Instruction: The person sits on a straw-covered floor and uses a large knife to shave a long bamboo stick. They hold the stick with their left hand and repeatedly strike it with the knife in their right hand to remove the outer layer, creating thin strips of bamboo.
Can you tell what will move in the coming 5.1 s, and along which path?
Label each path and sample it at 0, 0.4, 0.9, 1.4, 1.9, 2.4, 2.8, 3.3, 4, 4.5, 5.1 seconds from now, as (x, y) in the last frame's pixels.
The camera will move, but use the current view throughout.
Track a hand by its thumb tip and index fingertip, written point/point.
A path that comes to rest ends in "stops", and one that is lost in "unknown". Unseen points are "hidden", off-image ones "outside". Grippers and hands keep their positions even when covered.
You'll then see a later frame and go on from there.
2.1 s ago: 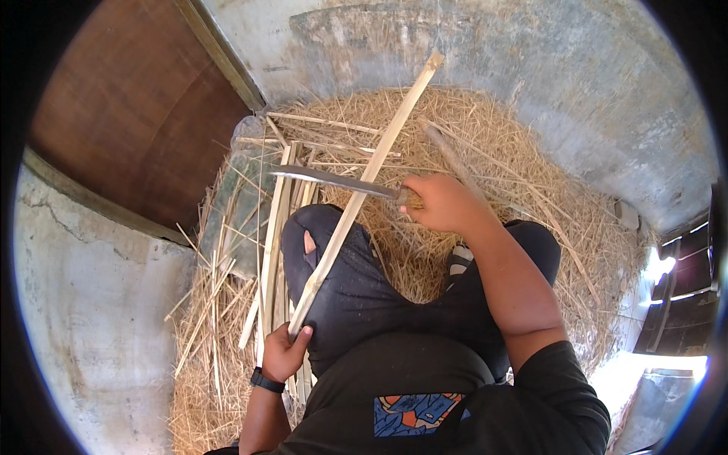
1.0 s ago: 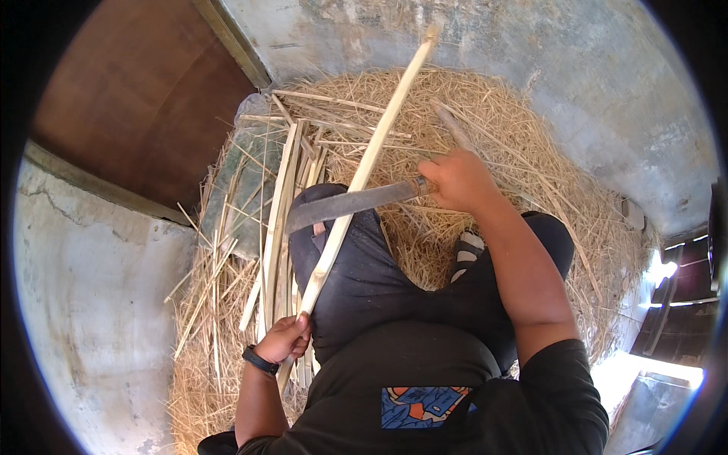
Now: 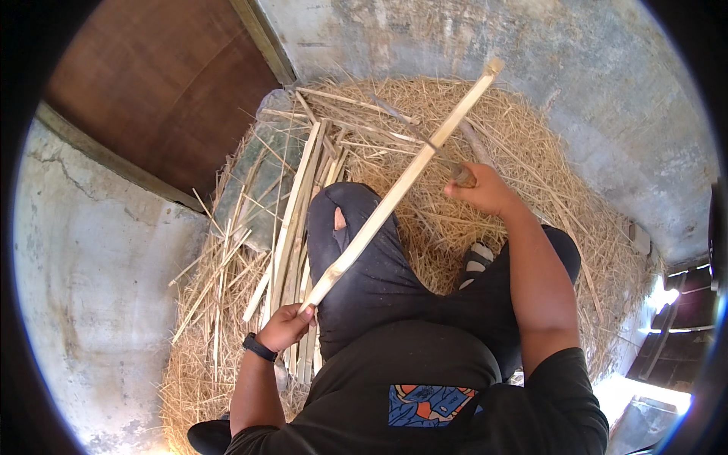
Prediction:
long pale bamboo strip: (400, 188) (419, 190) (424, 191) (423, 188) (382, 148) (391, 143) (417, 143) (407, 141) (411, 166) (420, 165) (421, 171)
large knife with wooden handle: (430, 146) (435, 119) (484, 107) (488, 101) (371, 201) (368, 205) (394, 149) (411, 130) (382, 211) (382, 207) (385, 213)
left hand: (312, 307)/(311, 325) (324, 307)/(317, 316) (301, 321)/(279, 299) (304, 319)/(289, 317) (316, 300)/(306, 308) (328, 284)/(311, 295) (331, 294)/(309, 303) (329, 293)/(311, 299) (340, 310)/(326, 314) (320, 302)/(314, 317) (325, 300)/(311, 316)
right hand: (449, 189)/(455, 181) (436, 186)/(438, 184) (463, 153)/(467, 155) (467, 149)/(466, 143) (432, 209)/(434, 195) (438, 208)/(433, 195) (457, 188)/(455, 175) (457, 178)/(465, 169) (437, 218)/(443, 204) (442, 224)/(443, 207) (444, 232)/(445, 212)

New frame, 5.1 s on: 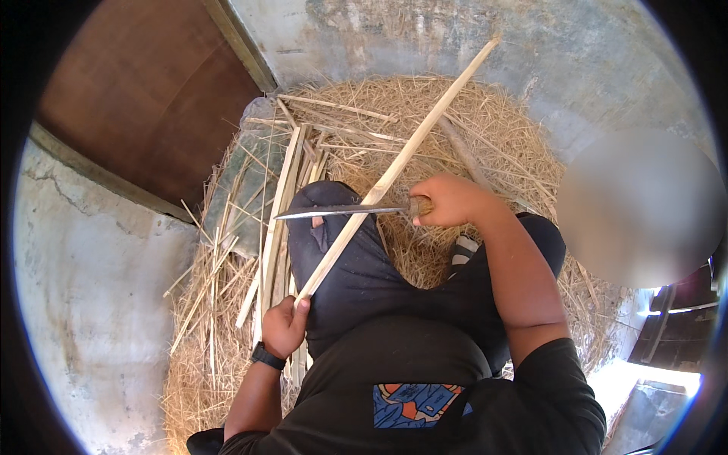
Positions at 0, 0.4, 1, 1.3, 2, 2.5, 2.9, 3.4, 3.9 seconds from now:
long pale bamboo strip: (397, 166) (401, 169) (395, 162) (390, 159) (387, 155) (387, 167) (392, 165) (383, 159) (372, 157)
large knife with wooden handle: (362, 209) (367, 195) (356, 213) (391, 142) (400, 135) (405, 133) (407, 138) (385, 149) (385, 163)
left hand: (308, 299)/(297, 316) (311, 304)/(296, 311) (311, 304)/(300, 306) (310, 300)/(300, 306) (309, 300)/(300, 308) (312, 302)/(296, 308) (310, 301)/(296, 306) (300, 295)/(299, 311) (290, 290)/(300, 314)
right hand: (421, 225)/(422, 205) (419, 220)/(419, 201) (412, 225)/(420, 204) (429, 184)/(438, 170) (428, 178)/(436, 166) (433, 177)/(438, 166) (438, 179)/(443, 170) (427, 185)/(430, 174) (430, 197)/(433, 183)

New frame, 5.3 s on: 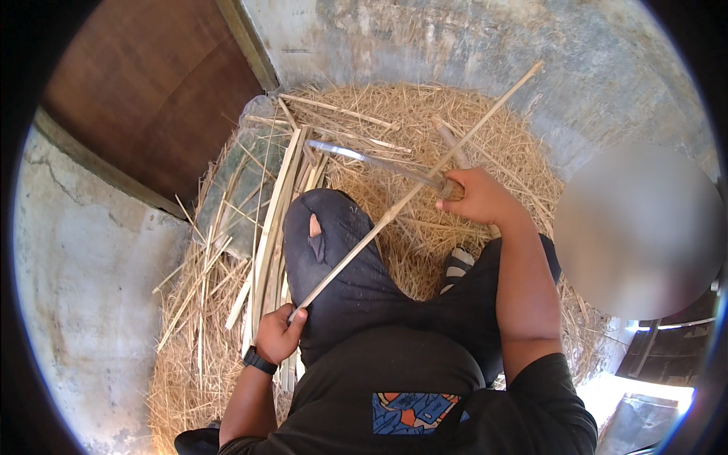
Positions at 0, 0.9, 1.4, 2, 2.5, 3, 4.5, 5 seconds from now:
long pale bamboo strip: (413, 192) (404, 161) (401, 154) (397, 153) (396, 152) (393, 154) (391, 183) (388, 182)
large knife with wooden handle: (396, 168) (449, 117) (440, 130) (446, 121) (378, 177) (371, 197) (391, 178) (367, 220)
left hand: (306, 312)/(294, 323) (292, 299)/(296, 324) (297, 308)/(299, 324) (293, 304)/(301, 318) (293, 307)/(298, 323) (287, 322)/(291, 337) (285, 336)/(279, 343) (286, 337)/(280, 342)
right hand: (442, 208)/(447, 188) (461, 179)/(470, 168) (454, 184)/(461, 173) (455, 176)/(462, 169) (426, 200)/(429, 187) (433, 184)/(432, 172) (441, 207)/(448, 192) (428, 223)/(427, 204)

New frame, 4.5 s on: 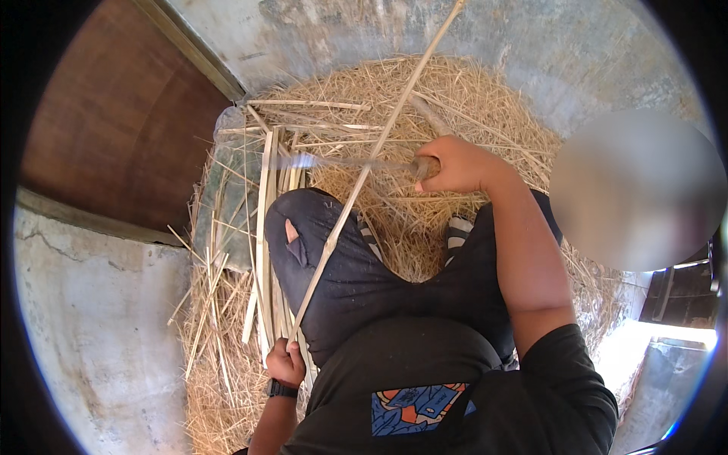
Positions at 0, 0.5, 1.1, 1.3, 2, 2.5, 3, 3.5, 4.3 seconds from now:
long pale bamboo strip: (369, 166) (366, 165) (365, 168) (375, 160) (373, 156) (370, 158) (366, 153) (360, 154) (349, 153)
large knife with wooden handle: (362, 163) (346, 211) (362, 166) (433, 62) (392, 115) (412, 97) (418, 67) (396, 109) (359, 150)
right hand: (420, 182)/(426, 165) (410, 201)/(406, 182) (421, 170)/(424, 155) (447, 125)/(454, 117) (421, 160)/(427, 145) (431, 144)/(438, 133) (434, 131)/(440, 120) (423, 155)/(432, 143) (412, 189)/(413, 168)

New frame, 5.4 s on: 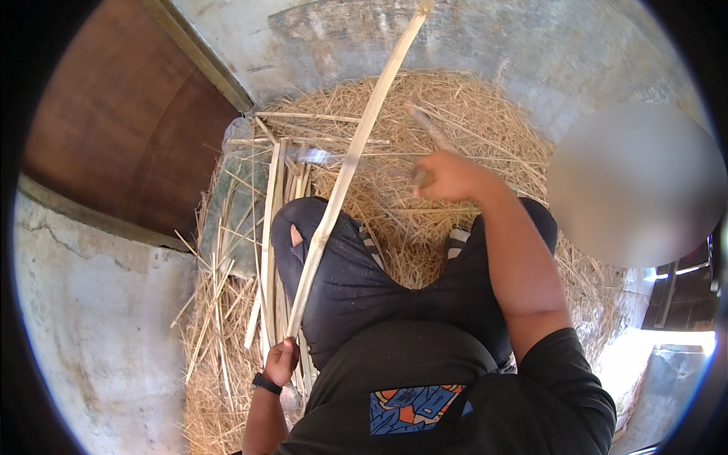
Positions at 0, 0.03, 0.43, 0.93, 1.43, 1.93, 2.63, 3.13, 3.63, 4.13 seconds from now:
long pale bamboo strip: (350, 163) (350, 164) (349, 163) (354, 164) (369, 181) (369, 176) (358, 143) (361, 147) (359, 140) (355, 105)
large knife with wooden handle: (366, 163) (354, 184) (394, 103) (398, 96) (400, 110) (415, 91) (337, 211) (339, 203) (348, 176) (389, 100)
left hand: (287, 340)/(294, 357) (287, 339)/(293, 357) (287, 340)/(297, 352) (290, 341)/(294, 353) (292, 342)/(286, 350) (292, 340)/(288, 351) (314, 308)/(307, 316) (309, 309)/(294, 318) (291, 296)/(277, 307) (289, 226)/(256, 239)
right hand: (417, 191)/(417, 176) (413, 201)/(411, 185) (422, 162)/(428, 151) (420, 155)/(427, 145) (432, 159)/(439, 149) (431, 149)/(439, 140) (403, 192)/(408, 183) (412, 188)/(408, 177) (407, 179)/(414, 169) (429, 145)/(434, 140)

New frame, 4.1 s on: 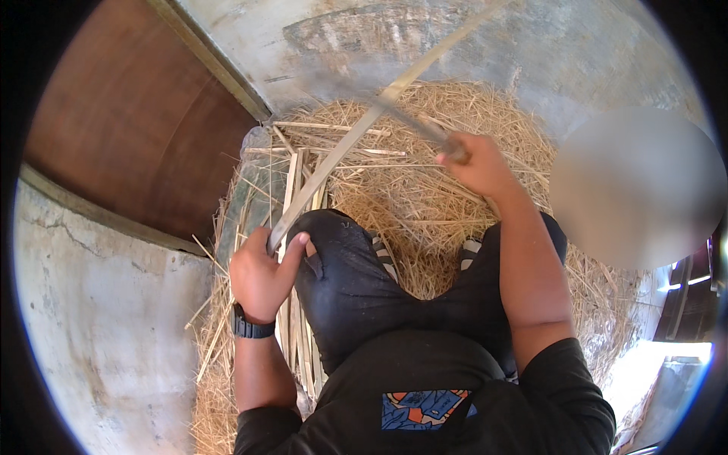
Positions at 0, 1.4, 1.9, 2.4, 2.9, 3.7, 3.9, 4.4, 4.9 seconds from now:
long pale bamboo strip: (366, 121) (397, 95) (401, 102) (394, 94) (405, 137) (389, 187) (389, 181) (390, 180) (380, 184)
large knife with wooden handle: (400, 115) (472, 78) (496, 87) (397, 142) (352, 209) (377, 161) (388, 169) (409, 146) (406, 145)
left hand: (303, 237)/(271, 249) (370, 130)/(329, 123) (370, 137)/(325, 132) (290, 217)/(270, 234) (288, 282)/(284, 298) (295, 331)/(301, 354) stops
right hand: (439, 160)/(445, 154) (444, 135)/(455, 142) (453, 132)/(459, 141) (423, 172)/(432, 163) (418, 197)/(424, 184) (431, 197)/(435, 184) (434, 201)/(436, 184) (433, 188)/(437, 174) (427, 190)/(436, 182)

